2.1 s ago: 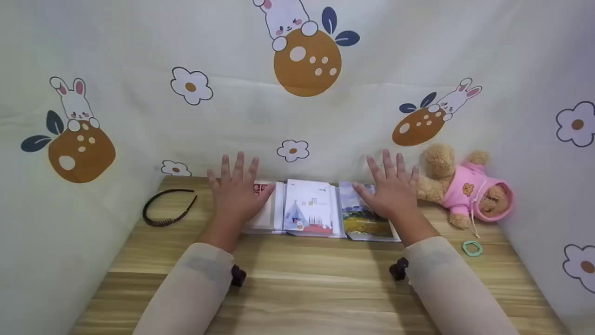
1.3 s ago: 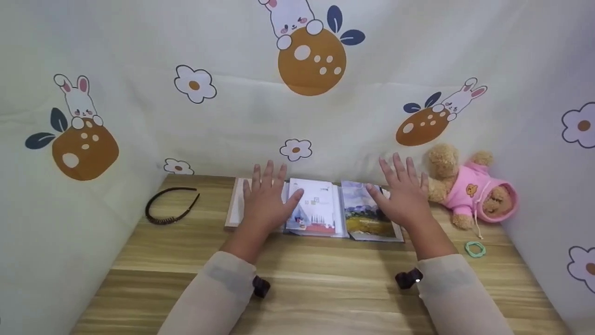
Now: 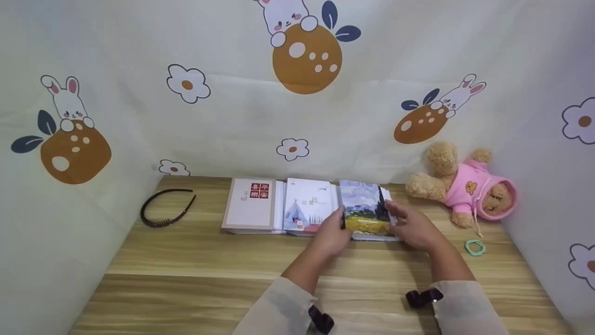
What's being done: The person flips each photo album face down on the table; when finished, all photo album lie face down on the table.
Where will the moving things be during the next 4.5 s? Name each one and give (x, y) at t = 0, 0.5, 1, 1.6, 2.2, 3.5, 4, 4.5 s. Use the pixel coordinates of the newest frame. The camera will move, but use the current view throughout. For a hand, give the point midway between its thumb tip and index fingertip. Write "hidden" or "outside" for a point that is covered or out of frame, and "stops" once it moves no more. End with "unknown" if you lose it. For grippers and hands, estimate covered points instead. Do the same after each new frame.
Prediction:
landscape painting photo album: (366, 208) (369, 205) (367, 201) (369, 200) (379, 200) (380, 211) stops
left hand: (343, 219) (350, 208) (361, 203) (360, 204) (376, 216) (352, 217) (296, 196) (292, 199)
right hand: (383, 216) (377, 212) (370, 192) (374, 192) (389, 199) (387, 201) (342, 194) (328, 206)

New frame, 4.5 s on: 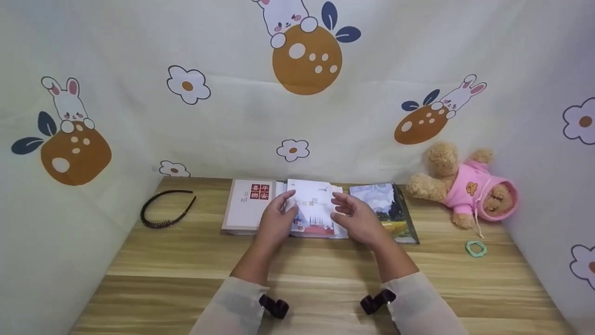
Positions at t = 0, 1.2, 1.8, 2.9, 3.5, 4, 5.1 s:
white and blue teepee photo album: (313, 208) (315, 199) (319, 198) (320, 197) (320, 209) stops
left hand: (292, 200) (304, 191) (309, 199) (318, 214) (313, 226) (291, 205) (228, 207)
right hand: (328, 207) (317, 204) (322, 194) (335, 200) (335, 216) (326, 209) (258, 217)

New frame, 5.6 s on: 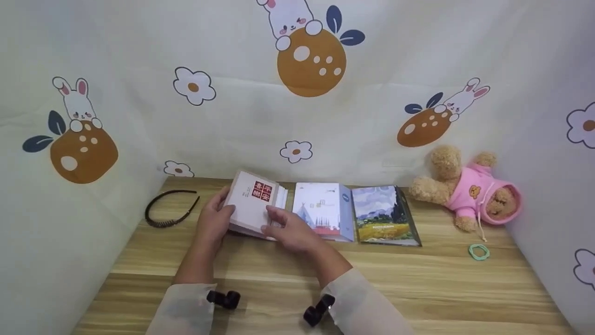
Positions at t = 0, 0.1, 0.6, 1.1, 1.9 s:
beige photo album with red characters: (256, 205) (255, 203) (268, 199) (269, 200) (274, 199)
left hand: (228, 198) (230, 192) (256, 189) (262, 195) (267, 202)
right hand: (260, 219) (260, 217) (270, 194) (270, 194) (281, 198)

